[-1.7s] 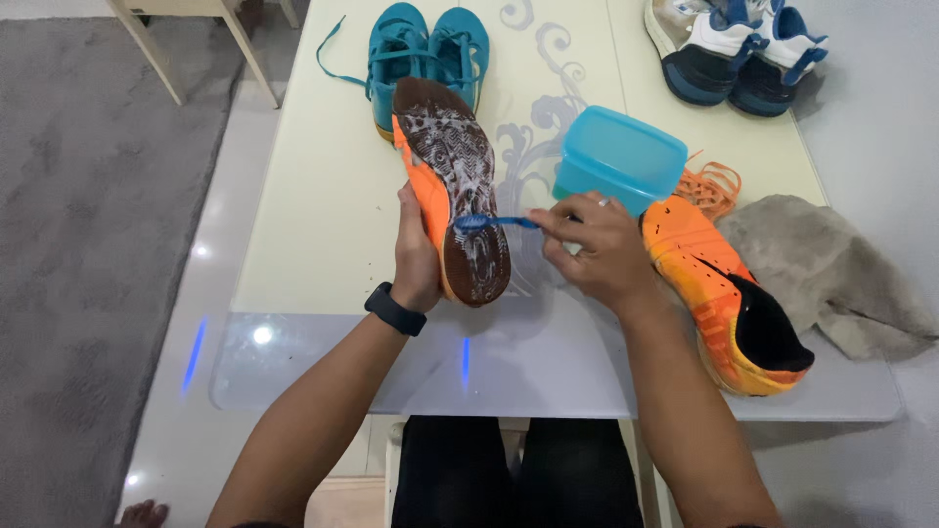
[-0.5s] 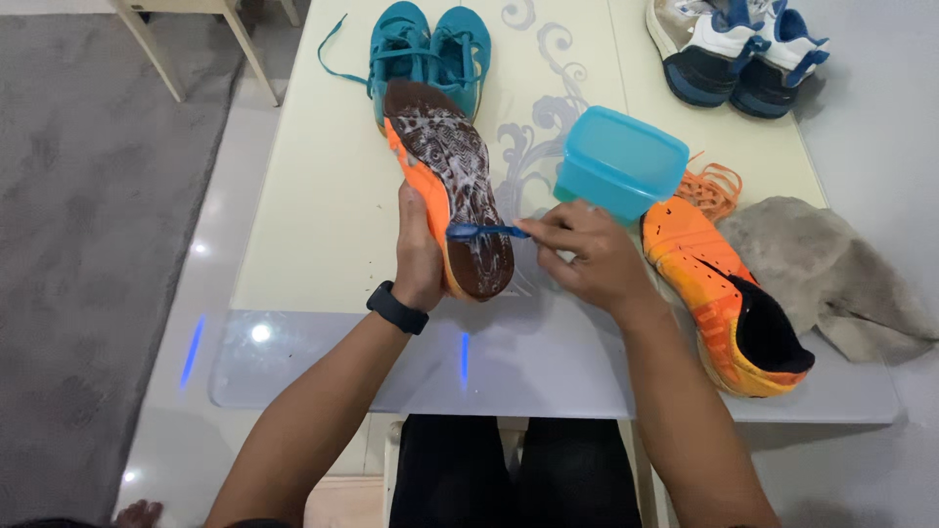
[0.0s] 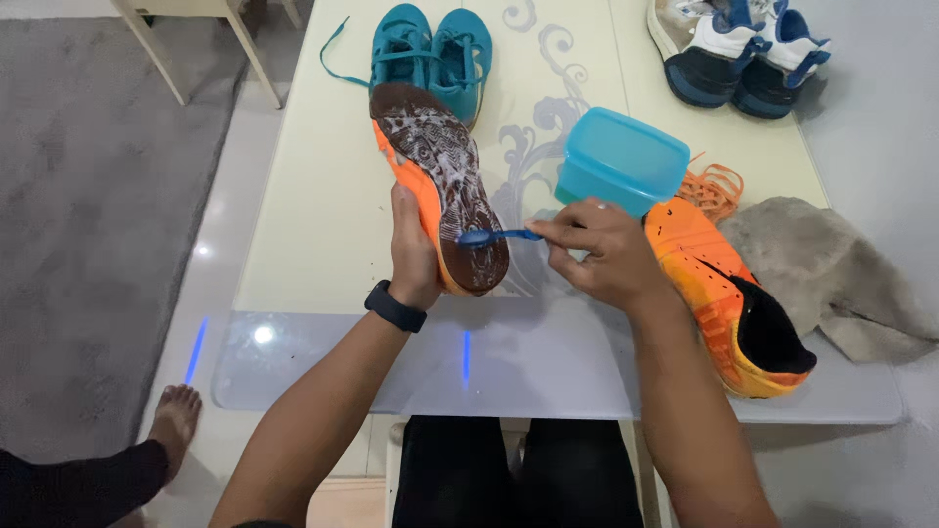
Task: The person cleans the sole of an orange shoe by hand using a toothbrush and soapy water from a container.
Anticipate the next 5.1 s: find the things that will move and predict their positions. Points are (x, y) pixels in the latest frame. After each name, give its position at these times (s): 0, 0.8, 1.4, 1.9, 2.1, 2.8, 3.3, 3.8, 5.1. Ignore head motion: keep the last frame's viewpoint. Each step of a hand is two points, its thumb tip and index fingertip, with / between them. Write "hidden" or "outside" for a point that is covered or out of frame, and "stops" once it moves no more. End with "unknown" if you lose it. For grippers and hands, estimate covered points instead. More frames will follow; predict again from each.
orange shoe with brown sole: (442, 185) (448, 187) (438, 183) (435, 185) (436, 186) (435, 188) (435, 186) (420, 178) (438, 181)
blue toothbrush: (516, 233) (499, 243) (503, 248) (516, 239) (505, 256) (516, 243) (511, 254) (530, 225) (532, 225)
left hand: (397, 199)/(410, 167) (404, 199)/(421, 172) (395, 193)/(406, 165) (399, 194)/(416, 162) (398, 196)/(417, 163) (386, 189)/(431, 174) (388, 193)/(431, 178) (379, 188)/(421, 163) (394, 192)/(429, 160)
right hand: (553, 241)/(528, 234) (534, 252)/(511, 246) (531, 257)/(507, 253) (553, 246)/(531, 243) (531, 260)/(512, 259) (553, 247)/(527, 242) (543, 257)/(514, 252) (569, 235)/(542, 223) (565, 236)/(538, 224)

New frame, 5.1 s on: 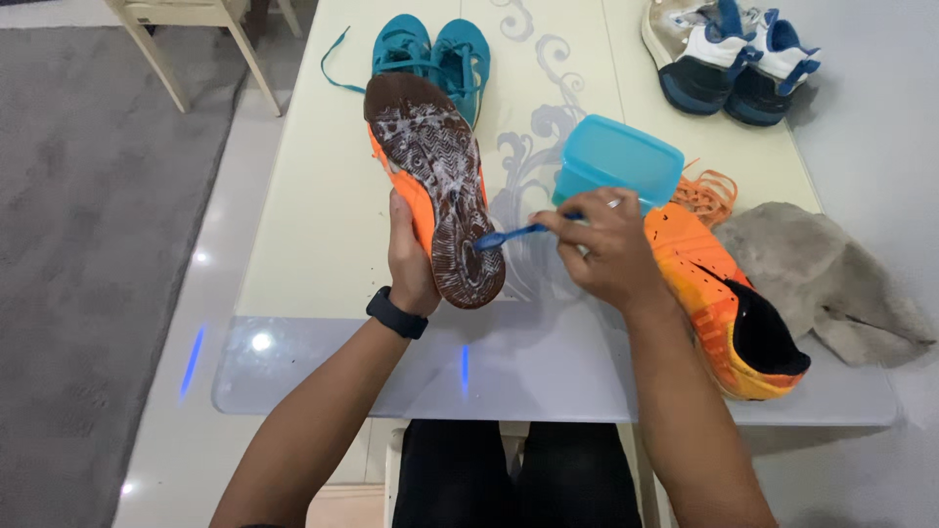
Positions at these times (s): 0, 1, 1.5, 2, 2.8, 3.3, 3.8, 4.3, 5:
orange shoe with brown sole: (437, 186) (455, 195) (460, 195) (467, 199) (468, 195) (460, 189) (457, 190) (440, 188) (452, 194)
blue toothbrush: (530, 229) (529, 223) (528, 220) (535, 201) (531, 221) (518, 243) (517, 229) (514, 241) (529, 212)
left hand: (394, 197)/(428, 166) (413, 202)/(449, 174) (426, 204)/(452, 172) (424, 205)/(451, 178) (424, 209)/(443, 173) (419, 200)/(434, 168) (408, 198)/(445, 192) (402, 191)/(453, 173) (408, 197)/(457, 178)
right hand: (562, 240)/(536, 228) (562, 237)/(533, 223) (559, 229)/(532, 225) (572, 222)/(541, 205) (572, 230)/(540, 220) (558, 246)/(528, 243) (554, 239)/(525, 230) (550, 246)/(520, 236) (555, 228)/(540, 214)

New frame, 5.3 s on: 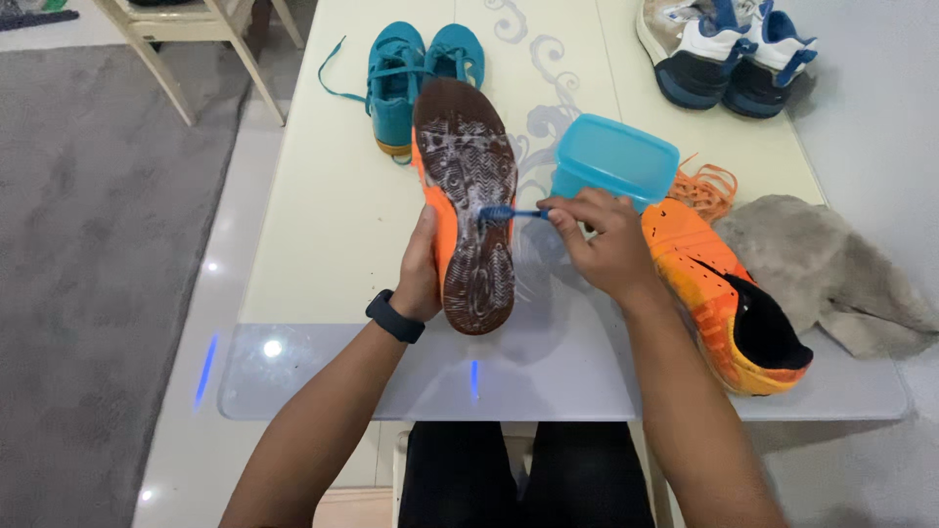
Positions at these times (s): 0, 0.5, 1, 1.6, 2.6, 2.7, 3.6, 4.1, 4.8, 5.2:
orange shoe with brown sole: (468, 204) (481, 222) (502, 238) (511, 246) (514, 251) (514, 250) (496, 245) (489, 235) stops
blue toothbrush: (537, 214) (548, 197) (568, 183) (587, 166) (586, 170) (578, 177) (577, 176) (577, 180) (580, 174) (572, 176)
left hand: (430, 211)/(471, 190) (447, 219)/(462, 183) (467, 233)/(477, 200) (483, 242)/(511, 218) (490, 246)/(519, 231) (490, 245)/(521, 230) (464, 234)/(492, 213) (456, 227)/(495, 215) (479, 222)/(490, 196) (456, 224)/(488, 203)
right hand: (552, 216)/(540, 208) (561, 205)/(559, 209) (585, 192)/(579, 207) (607, 174)/(598, 204) (597, 182)/(606, 208) (596, 185)/(598, 213) (593, 183)/(593, 213) (593, 182)/(600, 216) (594, 183)/(603, 217) (596, 182)/(595, 219)

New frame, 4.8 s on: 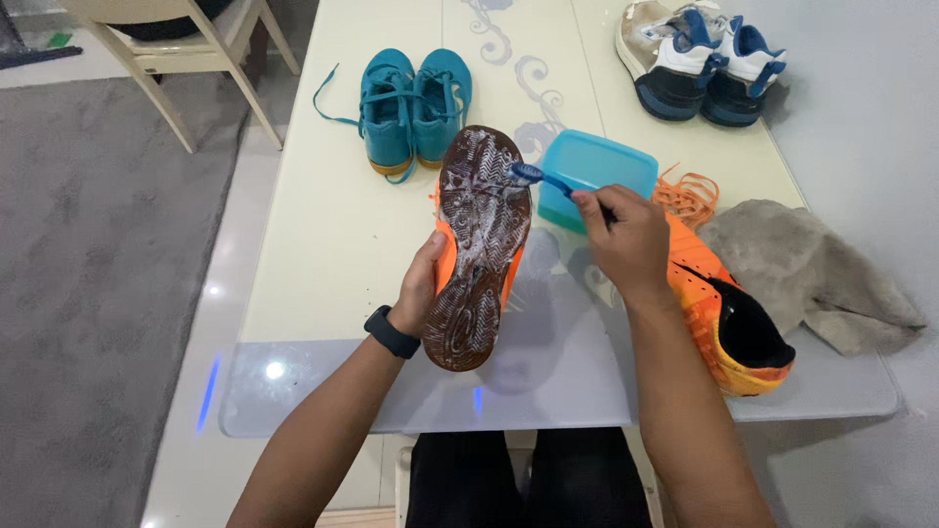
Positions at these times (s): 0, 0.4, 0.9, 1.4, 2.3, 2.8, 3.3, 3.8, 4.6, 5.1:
orange shoe with brown sole: (478, 245) (480, 247) (484, 249) (483, 248) (483, 250) (470, 242) (469, 246) (462, 245) (452, 242) (452, 245)
blue toothbrush: (563, 188) (556, 190) (552, 202) (565, 185) (566, 184) (535, 212) (545, 205) (537, 209) (502, 258) (498, 272)
left hand: (468, 237)/(479, 212) (448, 240)/(478, 218) (473, 234)/(479, 209) (464, 236)/(475, 206) (456, 237)/(487, 215) (447, 236)/(473, 210) (431, 235)/(479, 227) (434, 236)/(479, 231) (431, 231)/(470, 223) (423, 228)/(457, 224)
right hand: (576, 196)/(588, 228) (579, 195)/(581, 230) (565, 203)/(576, 235) (582, 194)/(592, 227) (585, 192)/(592, 232) (546, 218)/(564, 243) (557, 206)/(571, 235) (549, 215)/(564, 239) (512, 258)/(534, 267) (502, 273)/(517, 275)

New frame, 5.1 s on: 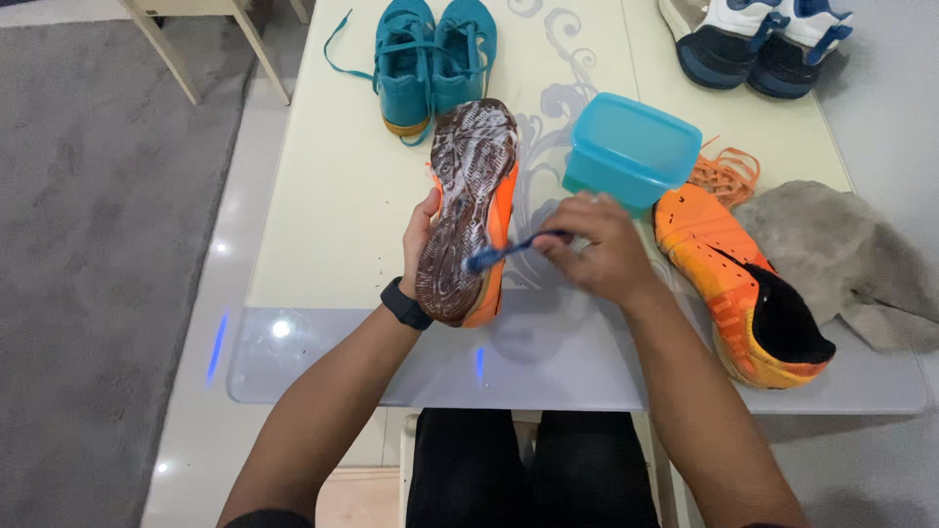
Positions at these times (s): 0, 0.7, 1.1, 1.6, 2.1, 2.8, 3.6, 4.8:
orange shoe with brown sole: (469, 213) (464, 212) (460, 210) (464, 212) (475, 201) (467, 191) (468, 191) (454, 184)
blue toothbrush: (521, 245) (511, 280) (521, 252) (521, 254) (556, 183) (533, 194) (535, 188) (525, 201)
left hand: (440, 193)/(476, 190) (439, 198)/(491, 196) (431, 194)/(490, 191) (441, 193)/(482, 185) (439, 199)/(479, 192) (426, 184)/(483, 173) (434, 181)/(489, 174) (414, 178)/(467, 162)
right hand: (526, 246)/(541, 249) (511, 286)/(532, 267) (526, 255)/(543, 245) (521, 259)/(540, 252) (567, 193)/(583, 200) (563, 210)/(541, 193) (567, 211)/(542, 191) (561, 222)/(535, 203)

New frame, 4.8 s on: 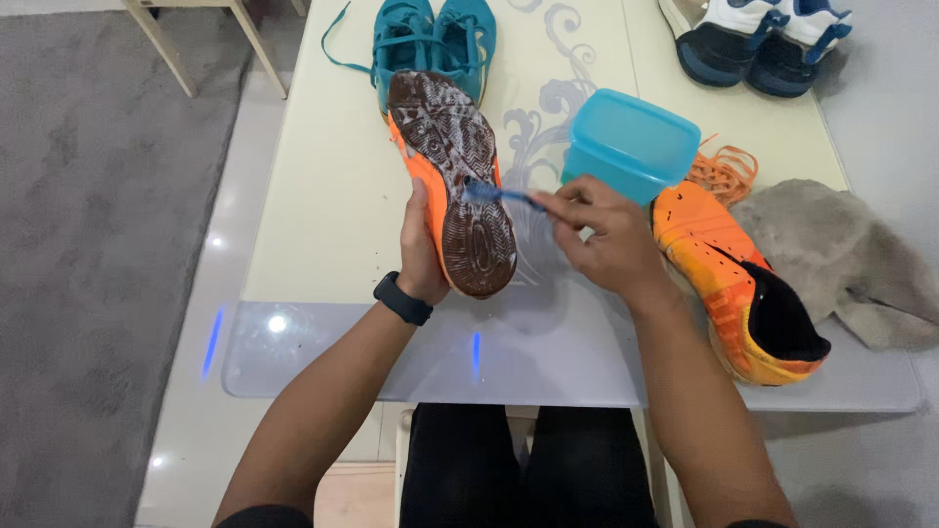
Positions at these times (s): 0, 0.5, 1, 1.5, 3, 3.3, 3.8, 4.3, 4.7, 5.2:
orange shoe with brown sole: (452, 180) (453, 179) (456, 183) (438, 176) (411, 179) (411, 178) (426, 174) (431, 175) (435, 175) (448, 178)
blue toothbrush: (524, 198) (531, 195) (527, 192) (523, 208) (507, 231) (512, 235) (520, 222) (520, 215) (529, 196) (512, 216)
left hand: (412, 174)/(465, 158) (416, 181)/(467, 170) (415, 181)/(467, 170) (389, 175)/(450, 163) (378, 186)/(428, 162) (382, 185)/(433, 165) (395, 181)/(440, 156) (388, 173)/(436, 151) (393, 173)/(450, 153) (410, 179)/(467, 167)
right hand: (559, 219)/(534, 200) (562, 215)/(541, 198) (560, 213)/(535, 194) (552, 224)/(527, 209) (542, 247)/(517, 232) (543, 245)/(519, 234) (554, 236)/(532, 225) (554, 230)/(532, 216) (565, 220)/(541, 202) (546, 232)/(520, 215)

